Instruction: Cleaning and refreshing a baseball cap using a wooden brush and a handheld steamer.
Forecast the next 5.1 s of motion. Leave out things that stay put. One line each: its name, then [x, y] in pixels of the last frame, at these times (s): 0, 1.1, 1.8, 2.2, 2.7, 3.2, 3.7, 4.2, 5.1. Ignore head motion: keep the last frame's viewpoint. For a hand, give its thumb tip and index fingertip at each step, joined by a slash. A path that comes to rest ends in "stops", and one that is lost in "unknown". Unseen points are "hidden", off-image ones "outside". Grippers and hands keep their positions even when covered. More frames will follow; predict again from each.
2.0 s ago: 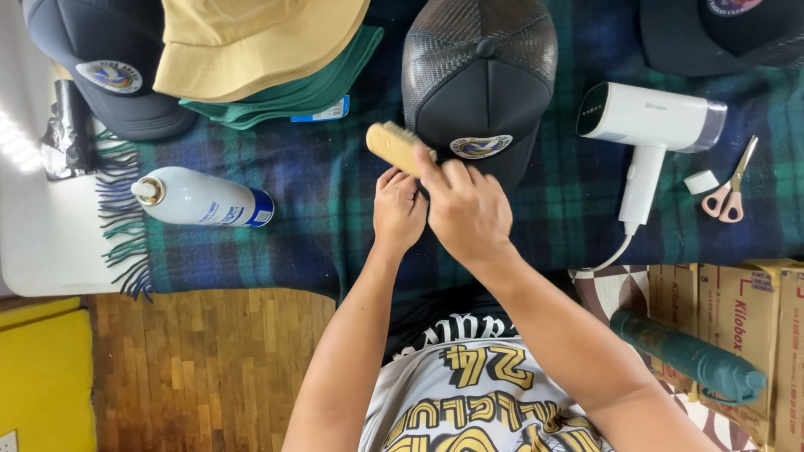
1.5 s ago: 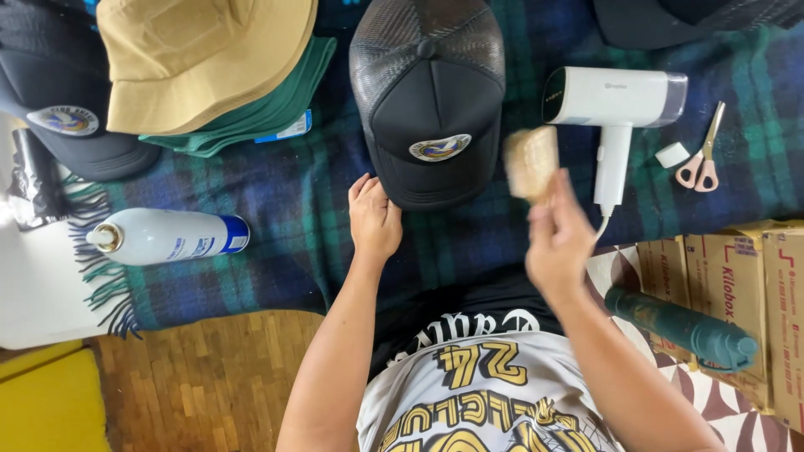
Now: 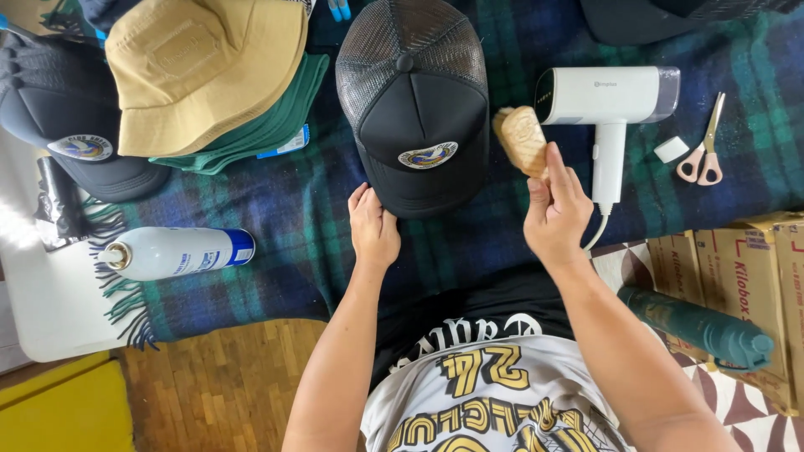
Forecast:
wooden brush: [533, 159] [487, 93] [500, 153] [443, 226] [431, 241] [550, 198] [521, 215] [521, 215] [533, 170]
white handheld steamer: [608, 104] [608, 104] [608, 104] [608, 104] [608, 104] [608, 104] [609, 107] [629, 186] [636, 201]
left hand: [387, 201]/[397, 194] [383, 201]/[394, 193] [385, 198]/[389, 190] [386, 197]/[378, 174] [386, 203]/[380, 185] [381, 200]/[380, 185] [384, 199]/[384, 200] [384, 199]/[384, 208] [544, 228]/[552, 211]
right hand: [536, 180]/[550, 147] [497, 121]/[507, 74] [498, 176]/[517, 141] [459, 247]/[444, 230] [452, 255]/[432, 241] [559, 225]/[564, 189] [587, 157]/[617, 139] [578, 223]/[580, 224] [580, 248]/[586, 232]

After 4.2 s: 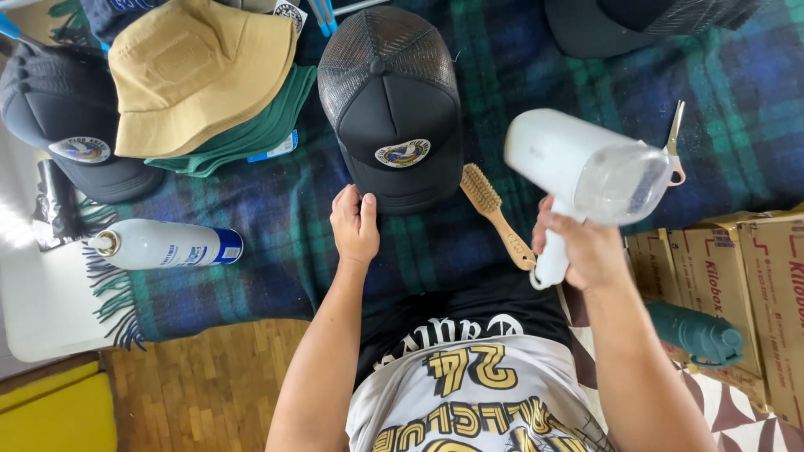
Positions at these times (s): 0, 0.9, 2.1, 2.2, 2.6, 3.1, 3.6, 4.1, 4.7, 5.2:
wooden brush: [495, 213] [504, 166] [447, 162] [439, 161] stops
white handheld steamer: [582, 173] [589, 186] [520, 166] [505, 188] [520, 176] [467, 219] [335, 226] [322, 223] [305, 208] [433, 236]
left hand: [366, 197]/[368, 207] [518, 224]/[525, 208] [366, 193]/[344, 159] [366, 194]/[343, 158] [370, 196]/[344, 154] [372, 201]/[342, 159] [286, 215]/[277, 197] stops
right hand: [542, 213]/[544, 214] [545, 235]/[551, 221] [486, 213]/[492, 203] [479, 237]/[482, 225] [487, 224]/[491, 212] [458, 268]/[456, 256] [364, 271]/[376, 251] [344, 263]/[362, 241] [326, 248]/[343, 224] [453, 286]/[451, 280]

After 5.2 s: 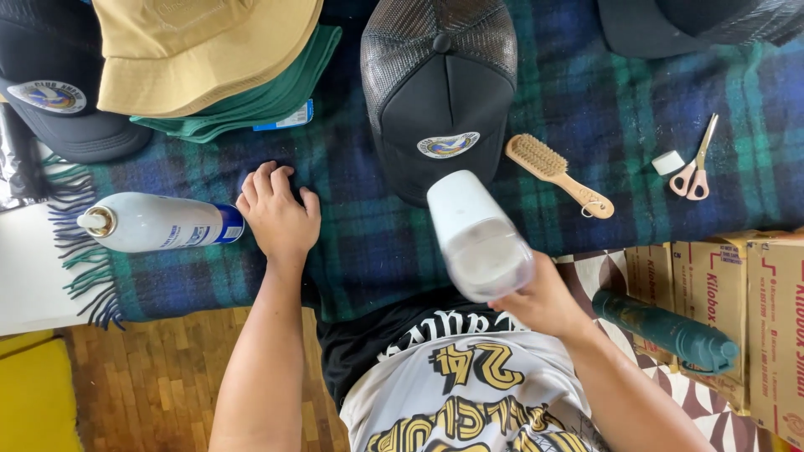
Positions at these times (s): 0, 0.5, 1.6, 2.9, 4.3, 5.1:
white handheld steamer: [477, 239] [554, 194] [502, 228] [579, 142] [568, 163] [531, 50]
right hand: [487, 290]/[486, 284] [522, 256]/[518, 230] [482, 275]/[482, 267] [526, 206]/[523, 184] [531, 213]/[527, 202] [500, 123]/[499, 137]

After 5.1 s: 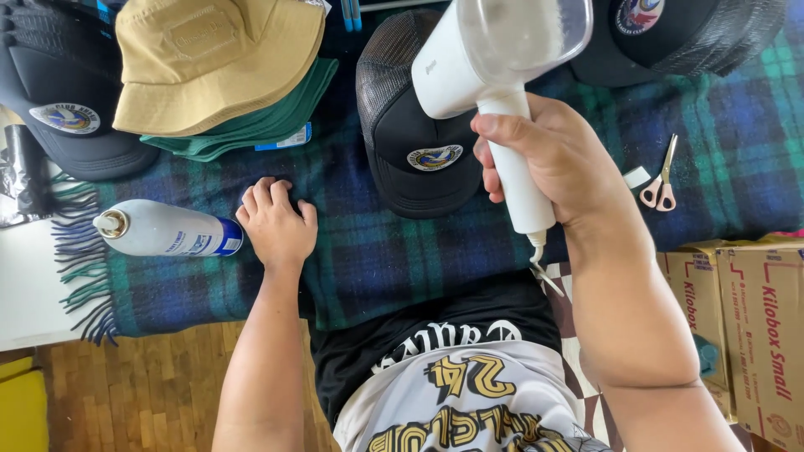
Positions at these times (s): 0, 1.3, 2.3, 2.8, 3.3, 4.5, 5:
white handheld steamer: [496, 60] [529, 203] [408, 235] [367, 229] [345, 210] [489, 228] [510, 213]
right hand: [474, 120]/[475, 136] [510, 245]/[504, 238] [410, 276]/[421, 255] [378, 278]/[394, 254] [361, 255]/[375, 234] [480, 274]/[483, 256] [490, 275]/[490, 255]

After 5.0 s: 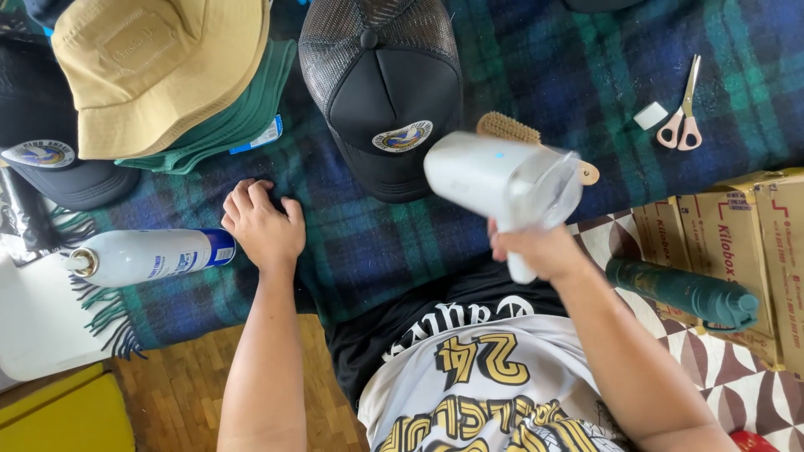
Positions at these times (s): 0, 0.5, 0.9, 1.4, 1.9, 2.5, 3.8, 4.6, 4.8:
white handheld steamer: [502, 183] [525, 154] [523, 145] [506, 105] [293, 126] [296, 200] [488, 188] [409, 227] [499, 195]
right hand: [488, 253]/[486, 232] [501, 213]/[506, 217] [495, 211]/[494, 194] [470, 171]/[475, 175] [328, 190]/[346, 191] [309, 255]/[331, 218] [484, 239]/[491, 250] [433, 279]/[432, 251] [488, 238]/[489, 237]

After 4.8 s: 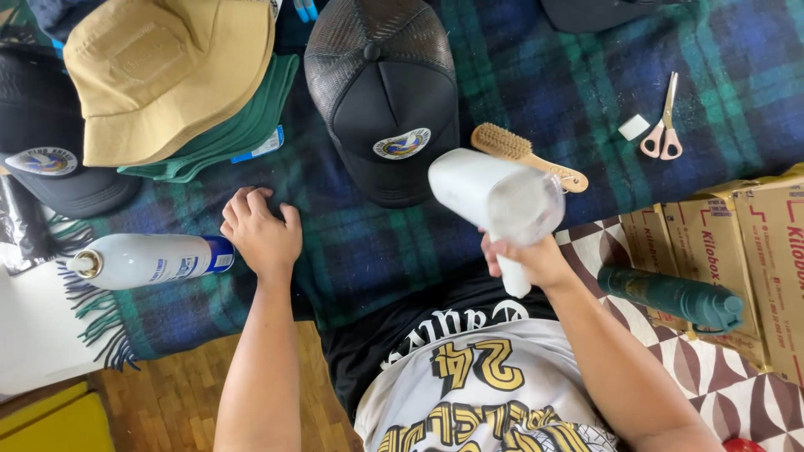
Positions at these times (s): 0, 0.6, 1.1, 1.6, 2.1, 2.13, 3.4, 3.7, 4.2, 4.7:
white handheld steamer: [496, 198] [501, 196] [504, 194] [493, 210] [481, 206] [470, 216] [344, 223] [396, 231] [537, 195] [584, 162]
left hand: [285, 207]/[267, 203] [286, 207]/[268, 202] [286, 206]/[269, 202] [286, 204]/[268, 201] [287, 203]/[270, 196] [287, 203]/[270, 197] [295, 197]/[270, 180] [295, 196]/[271, 179] [323, 175]/[311, 168] [360, 188]/[368, 190]
right hand: [487, 240]/[487, 239] [503, 237]/[479, 227] [501, 234]/[481, 224] [488, 255]/[472, 244] [469, 252]/[459, 252] [462, 257]/[455, 261] [367, 265]/[377, 257] [419, 278]/[425, 268] [544, 238]/[513, 224] [558, 212]/[549, 193]

